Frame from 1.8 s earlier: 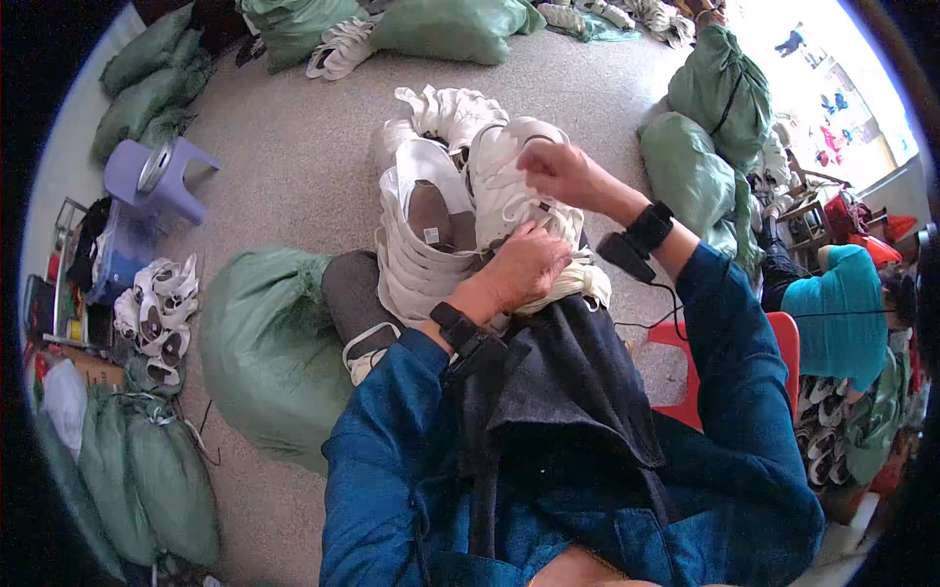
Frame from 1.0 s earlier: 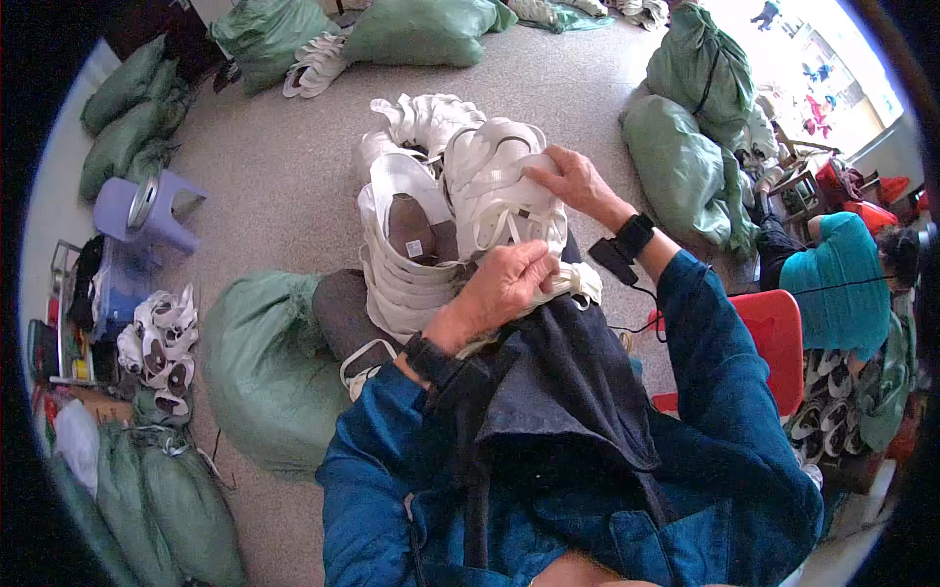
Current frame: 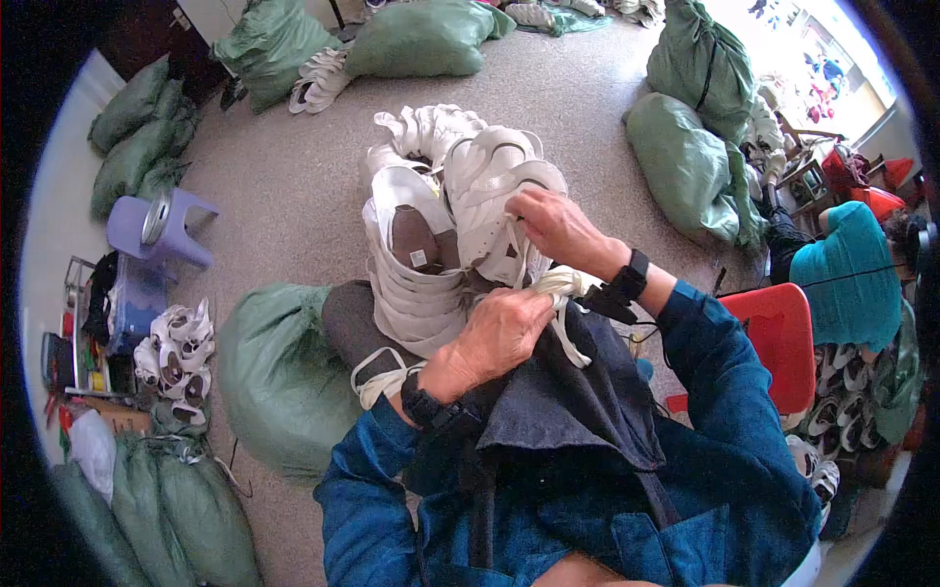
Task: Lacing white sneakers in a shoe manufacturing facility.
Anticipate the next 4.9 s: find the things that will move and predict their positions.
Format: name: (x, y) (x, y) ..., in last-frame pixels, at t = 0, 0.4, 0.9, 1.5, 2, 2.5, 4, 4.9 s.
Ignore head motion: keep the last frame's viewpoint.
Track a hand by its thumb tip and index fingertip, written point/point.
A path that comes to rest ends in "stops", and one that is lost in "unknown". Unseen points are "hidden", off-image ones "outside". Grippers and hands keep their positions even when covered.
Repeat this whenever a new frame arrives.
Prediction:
white shoelace: (529, 282) (520, 249) (513, 249) (519, 256) (515, 269) (512, 271) (499, 318) (513, 282)
left hand: (554, 313)/(540, 314) (529, 287)/(524, 280) (526, 287)/(523, 281) (538, 279)/(533, 282) (565, 301)/(555, 300) (558, 302)/(551, 303) (531, 383)/(516, 379) (547, 343)/(540, 338)
right hand: (525, 221)/(514, 210) (503, 199)/(498, 192) (524, 203)/(520, 196) (540, 276)/(530, 259) (582, 230)/(571, 228) (508, 208)/(509, 201) (553, 167)/(560, 151) (506, 215)/(498, 202)

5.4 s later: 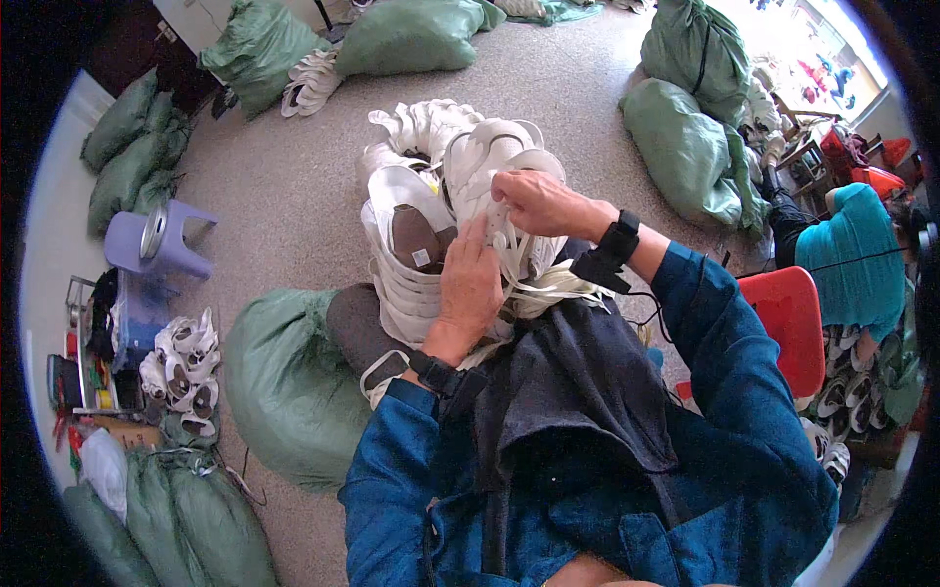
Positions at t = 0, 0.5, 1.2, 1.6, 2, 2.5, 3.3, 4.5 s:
white sneaker upper: (519, 214) (521, 213) (514, 212) (515, 211) (516, 212) (486, 186) (492, 189) (498, 187)
white shoelace: (510, 264) (513, 263) (511, 272) (507, 312) (495, 301) (490, 256) (511, 279) (503, 228)
left hand: (492, 261)/(490, 253) (491, 255)/(490, 246) (479, 263)/(507, 287) (467, 326)/(492, 357) (500, 323)/(515, 332) (470, 257)/(496, 270) (531, 318)/(539, 314) (502, 219)/(494, 226)
right hand: (519, 207)/(505, 196) (535, 216)/(530, 206) (513, 157)/(531, 151) (508, 158)/(523, 153) (577, 220)/(578, 214) (510, 241)/(532, 223) (524, 222)/(514, 223) (495, 259)/(491, 275)

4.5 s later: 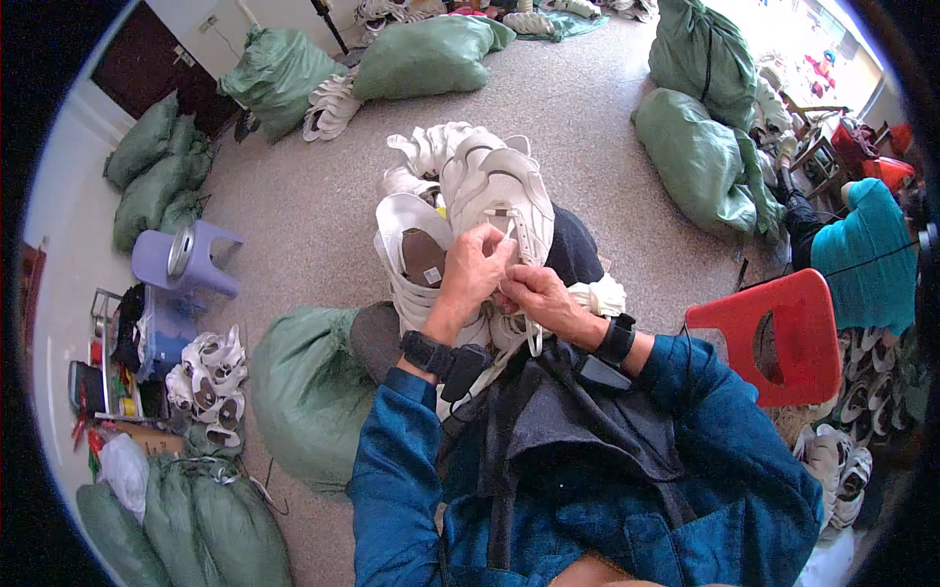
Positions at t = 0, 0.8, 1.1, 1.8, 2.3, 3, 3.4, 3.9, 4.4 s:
white shoelace: (511, 249) (499, 261) (499, 223) (562, 227) (532, 230) (536, 250) (541, 254) (532, 238) (528, 234)
left hand: (509, 241)/(503, 247) (478, 276)/(482, 283) (379, 246)/(390, 260) (503, 257)/(495, 247) (536, 250)/(522, 239) (543, 260)/(533, 243) (533, 262)/(534, 254) (540, 266)/(531, 246) (542, 261)/(533, 239)
right hand: (504, 279)/(502, 294) (530, 227)/(525, 240) (634, 225)/(635, 249) (768, 267)/(760, 270) (645, 234)/(638, 234) (556, 251)/(554, 259) (555, 260)/(554, 264) (557, 242)/(558, 236) (558, 247)/(557, 239)

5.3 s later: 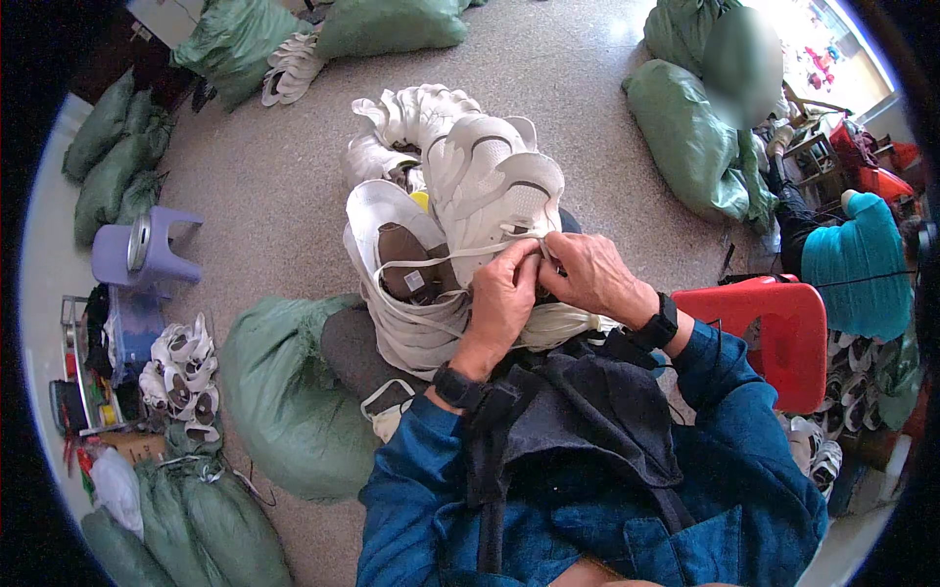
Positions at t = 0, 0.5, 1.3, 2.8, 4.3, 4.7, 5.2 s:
white shoelace: (517, 241) (468, 268) (509, 231) (479, 292) (537, 229) (546, 224) (534, 234)
left hand: (534, 254)/(540, 241) (369, 331)/(376, 335) (504, 230)/(487, 203) (372, 410)/(371, 408) (469, 252)/(476, 241) (458, 238)/(462, 230) (483, 229)/(482, 226)
right hand: (544, 266)/(564, 259) (547, 255)/(558, 237) (531, 240)/(531, 228) (546, 255)/(547, 229) (670, 187)/(655, 187) (684, 198)/(669, 192) (650, 217)/(640, 212)

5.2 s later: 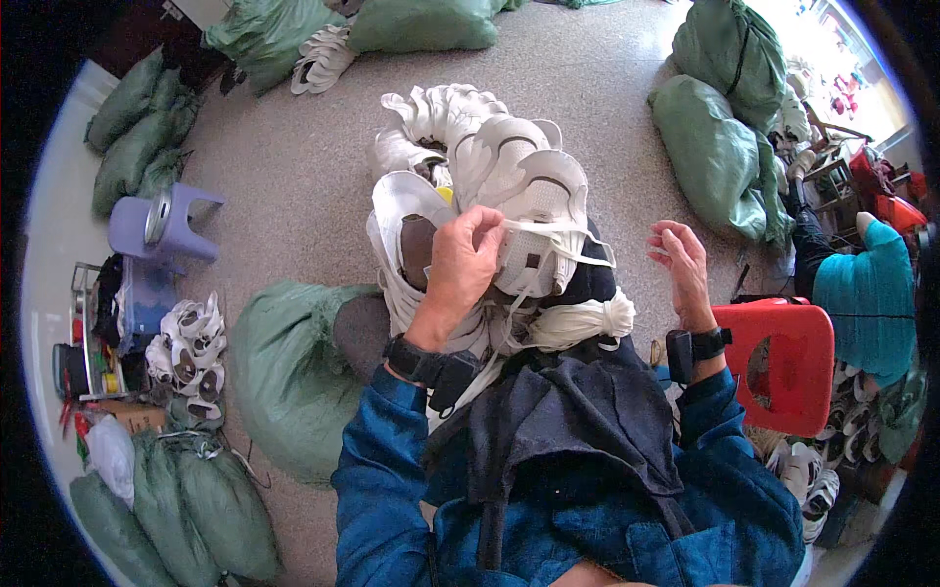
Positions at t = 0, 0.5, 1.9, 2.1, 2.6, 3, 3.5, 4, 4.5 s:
white sneaker upper: (539, 222) (536, 220) (535, 194) (531, 200) (538, 213) (535, 216) (536, 217) (536, 224) (529, 218)
white shoelace: (552, 235) (546, 244) (511, 211) (517, 213) (544, 257) (554, 259) (531, 246) (546, 263) (562, 245)
left hand: (504, 226)/(502, 224) (509, 240)/(507, 227) (497, 211)/(495, 207) (499, 217)/(494, 206) (505, 237)/(497, 211) (508, 243)/(508, 220) (508, 247)/(499, 233) (505, 246)/(502, 231) (532, 266)/(528, 246)
right hand: (667, 229)/(657, 223) (561, 278)/(551, 265) (510, 222)/(532, 219) (526, 253)/(538, 251) (623, 319)/(625, 340) (660, 306)/(667, 308) (558, 276)/(577, 278) (624, 322)/(636, 321) (650, 266)/(639, 290)

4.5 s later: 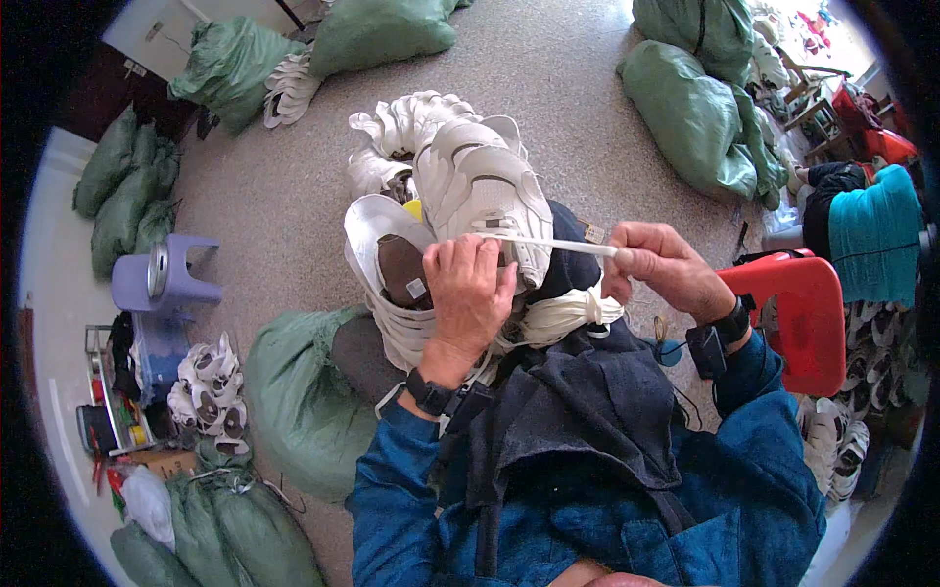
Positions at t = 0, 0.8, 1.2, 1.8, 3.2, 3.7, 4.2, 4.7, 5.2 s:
white sneaker upper: (501, 217) (501, 220) (494, 221) (501, 242) (489, 209) (505, 218) (501, 217) (499, 217) (497, 206)
white shoelace: (529, 242) (543, 235) (521, 241) (521, 249) (505, 236) (513, 234) (512, 238) (496, 243) (501, 237)
left hand: (507, 267)/(498, 247) (484, 253)/(494, 233) (386, 289)/(392, 269) (515, 271)/(503, 258) (521, 263)/(512, 247) (527, 262)/(515, 241) (532, 268)/(518, 247) (535, 259)/(520, 244) (518, 251)/(521, 234)
right hand: (619, 251)/(613, 277) (712, 196)/(714, 236) (741, 219)/(733, 228) (561, 267)/(550, 269) (536, 245)/(539, 251) (543, 243)/(544, 245) (545, 255)/(549, 257) (533, 258)/(536, 245) (529, 243)/(543, 237)

